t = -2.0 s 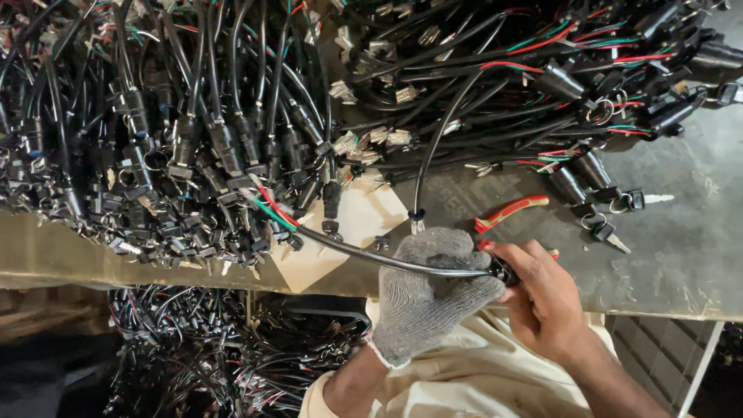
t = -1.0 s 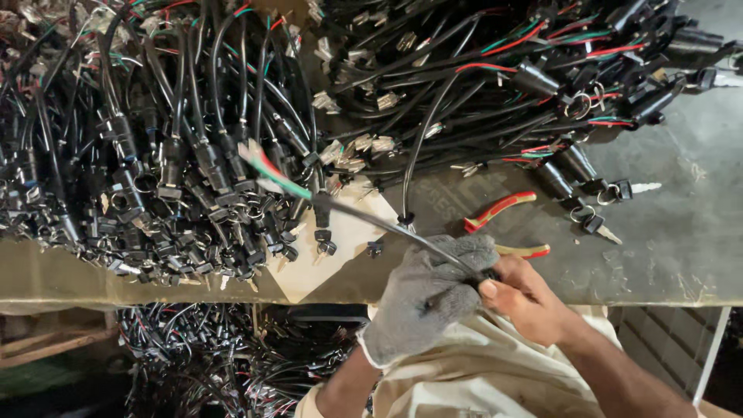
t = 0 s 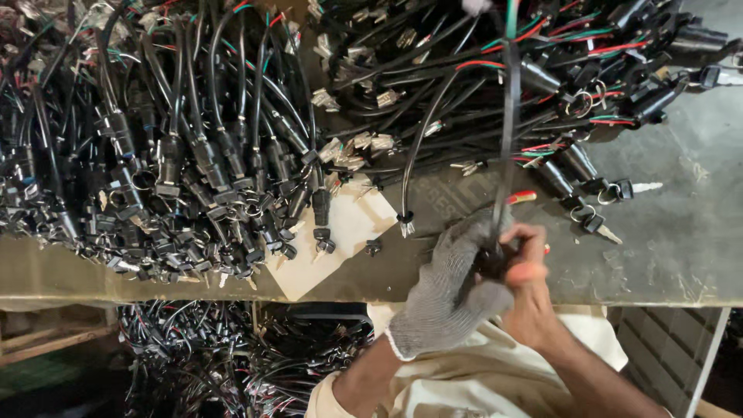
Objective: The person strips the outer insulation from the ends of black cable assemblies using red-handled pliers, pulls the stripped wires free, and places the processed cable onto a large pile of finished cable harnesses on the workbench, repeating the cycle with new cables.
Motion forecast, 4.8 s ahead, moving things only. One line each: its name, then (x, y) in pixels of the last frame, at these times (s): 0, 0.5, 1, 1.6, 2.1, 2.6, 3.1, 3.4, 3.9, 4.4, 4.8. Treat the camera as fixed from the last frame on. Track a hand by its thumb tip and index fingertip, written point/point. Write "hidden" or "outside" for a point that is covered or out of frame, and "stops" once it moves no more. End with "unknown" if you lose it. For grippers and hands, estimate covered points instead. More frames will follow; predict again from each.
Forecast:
red and yellow handled pliers: (520, 200) (520, 200) (520, 200) (520, 200) (520, 200) (475, 239) (528, 267) (497, 273) (493, 273) (508, 277) (510, 283)
black ignition switch cable assembly: (506, 174) (518, 179) (504, 177) (504, 178) (526, 185) (491, 165) (556, 198) (567, 204) (534, 187) (554, 191) (554, 193)
left hand: (493, 275)/(485, 227) (490, 303)/(479, 264) (447, 261)/(469, 236) (454, 261)/(467, 240) (468, 282)/(459, 244) (428, 260)/(441, 240) (447, 282)/(465, 250) (448, 292)/(455, 250) (470, 303)/(458, 249) (472, 298)/(452, 255) (455, 288)/(462, 246)
right hand: (520, 271)/(499, 237) (496, 260)/(486, 261) (472, 293)/(483, 275) (472, 287)/(479, 271) (478, 298)/(480, 275) (468, 270)/(476, 209) (508, 280)/(495, 244) (473, 279)/(489, 249) (487, 287)/(485, 254) (499, 282)/(512, 259) (501, 293)/(511, 258)

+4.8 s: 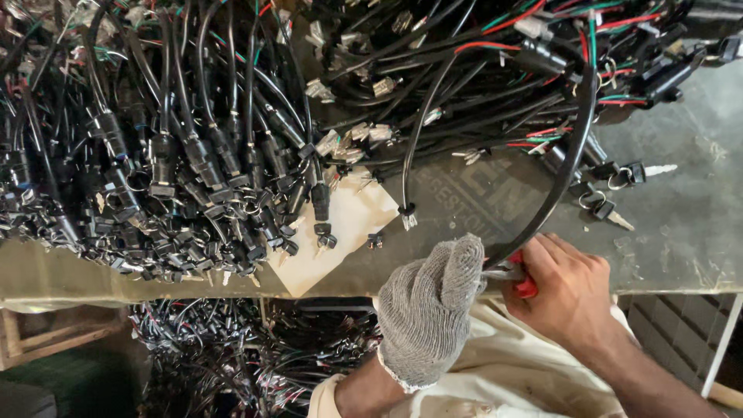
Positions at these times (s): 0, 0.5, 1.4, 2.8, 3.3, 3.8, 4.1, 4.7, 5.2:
red and yellow handled pliers: (518, 273) (508, 274) (516, 215) stops
black ignition switch cable assembly: (563, 179) (583, 259) hidden hidden hidden hidden hidden hidden hidden
black ignition switch cable assembly: (440, 75) (440, 75) (440, 75) (472, 329) (529, 331) (488, 287) (407, 208) (406, 277) (411, 272)
left hand: (460, 280)/(466, 238) (488, 333)/(505, 267) (289, 207)/(210, 169) (445, 279)/(476, 249) (527, 359)/(538, 331) (512, 289)/(521, 278) (466, 261)/(470, 239) (501, 284)/(481, 258) (495, 283)/(476, 233)
right hand: (509, 283)/(518, 247) (465, 278)/(492, 261) (502, 95)/(532, 26) (487, 348)/(482, 321) (513, 315)/(519, 275) (670, 238)/(710, 171) (479, 276)/(473, 242) (504, 263)/(491, 235) (502, 274)/(489, 250)

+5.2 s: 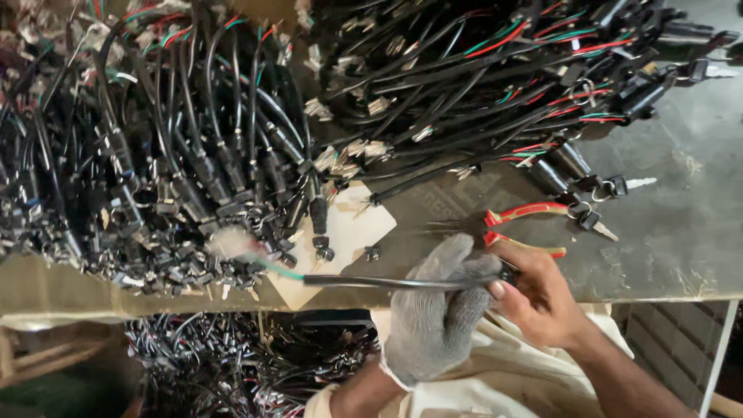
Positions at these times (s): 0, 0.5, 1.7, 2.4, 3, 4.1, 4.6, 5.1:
red and yellow handled pliers: (506, 228) (506, 228) (537, 228) (514, 276) (510, 279) (486, 235) (511, 221) (511, 221)
black ignition switch cable assembly: (406, 283) (399, 256) (502, 169) (518, 192) (530, 190) (457, 178) (182, 105) (182, 105)
black ignition switch cable assembly: hidden hidden hidden hidden hidden hidden (489, 53) outside
left hand: (487, 293)/(466, 244) (485, 301)/(489, 262) (463, 294)/(465, 285) (453, 294)/(460, 251) (450, 299)/(445, 254) (416, 271)/(385, 218) (395, 228)/(368, 177) (474, 258)/(467, 216)
right hand: (496, 285)/(483, 261) (476, 290)/(459, 282) (537, 250)/(536, 226) (503, 275)/(494, 241) (506, 288)/(517, 263) (470, 255)/(492, 213) (497, 60)/(500, 47) outside

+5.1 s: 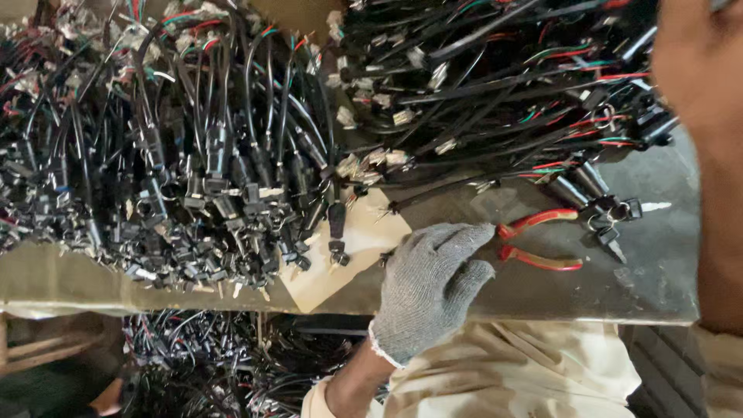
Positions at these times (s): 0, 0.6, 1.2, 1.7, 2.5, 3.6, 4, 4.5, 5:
black ignition switch cable assembly: (517, 14) (490, 234) (459, 315) (543, 334) (438, 212) (412, 258) (399, 258) (408, 237) (418, 239)
left hand: (489, 270)/(485, 229) (520, 313)/(521, 302) (369, 256)/(379, 237) (600, 364)/(591, 322) (469, 286)/(479, 273) (488, 294)/(474, 257) (475, 286)/(461, 267) (475, 282)/(467, 251) (487, 307)/(500, 272)
right hand: (636, 33)/(636, 25) (544, 239)/(491, 234) (478, 340)/(486, 328) (578, 336)/(599, 285) (490, 302)/(474, 271) (496, 298)/(494, 261) (486, 296)/(469, 270) (490, 291)/(479, 267) (499, 303)/(480, 290)

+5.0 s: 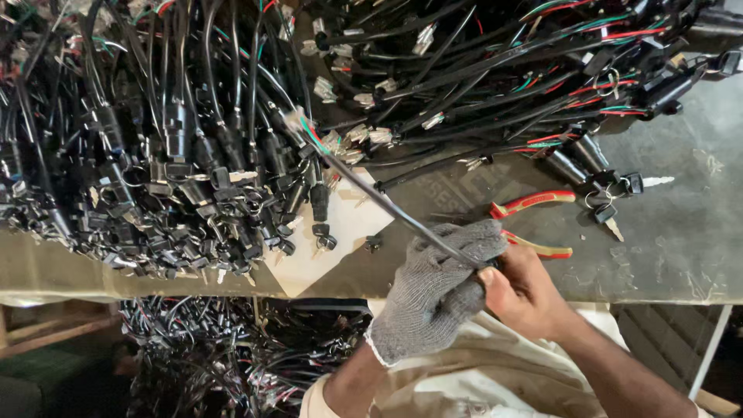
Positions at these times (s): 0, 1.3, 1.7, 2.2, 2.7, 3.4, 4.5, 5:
red and yellow handled pliers: (513, 222) (559, 230) (506, 263) (498, 262) (511, 267) (510, 277) (511, 219) (511, 219)
black ignition switch cable assembly: (406, 218) (555, 174) (564, 210) (535, 175) (551, 182) (596, 275) (206, 57) (206, 57)
left hand: (478, 288)/(492, 252) (462, 281)/(475, 259) (468, 300)/(465, 236) (484, 299)/(458, 231) (457, 282)/(456, 235) (482, 331)/(501, 265) (453, 236)/(427, 181) (476, 239)/(484, 218)
right hand: (491, 282)/(472, 268) (522, 243)/(530, 212) (495, 259)/(512, 244) (493, 273)/(488, 244) (506, 276)/(520, 254) (464, 279)/(492, 259) (636, 15)/(627, 32) (597, 274)/(550, 275)

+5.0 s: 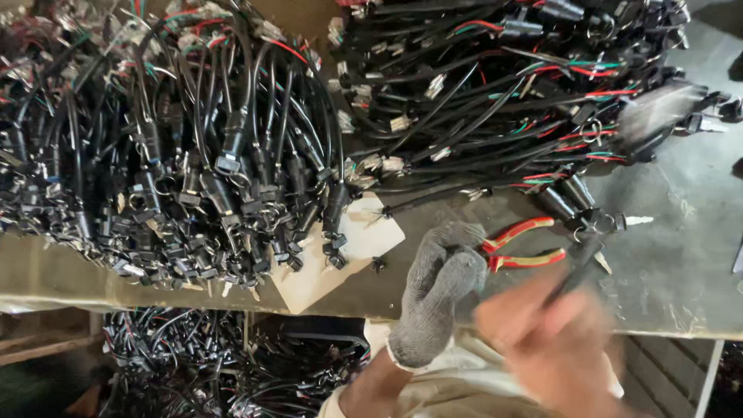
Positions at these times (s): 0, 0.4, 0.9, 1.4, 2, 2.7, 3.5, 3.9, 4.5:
red and yellow handled pliers: (506, 248) (506, 248) (506, 248) (506, 248) (506, 248) (506, 248) (506, 248) (506, 248) (540, 273)
black ignition switch cable assembly: (574, 276) (467, 310) (513, 335) (506, 211) (402, 284) (398, 260) (401, 252) (419, 199) (537, 200)
left hand: (475, 265)/(483, 247) (376, 309)/(421, 290) outside (466, 282)/(475, 270) (455, 297)/(432, 257) (469, 284)/(467, 260) (477, 316)/(483, 306) (452, 275)/(462, 248) (470, 307)/(485, 281)
right hand: (585, 299)/(543, 299) (464, 340)/(483, 335) (591, 365)/(579, 281) (586, 235)/(578, 173) (481, 301)/(479, 256) (484, 292)/(475, 266) (483, 320)/(454, 301) (461, 316)/(480, 253) (511, 284)/(504, 251)

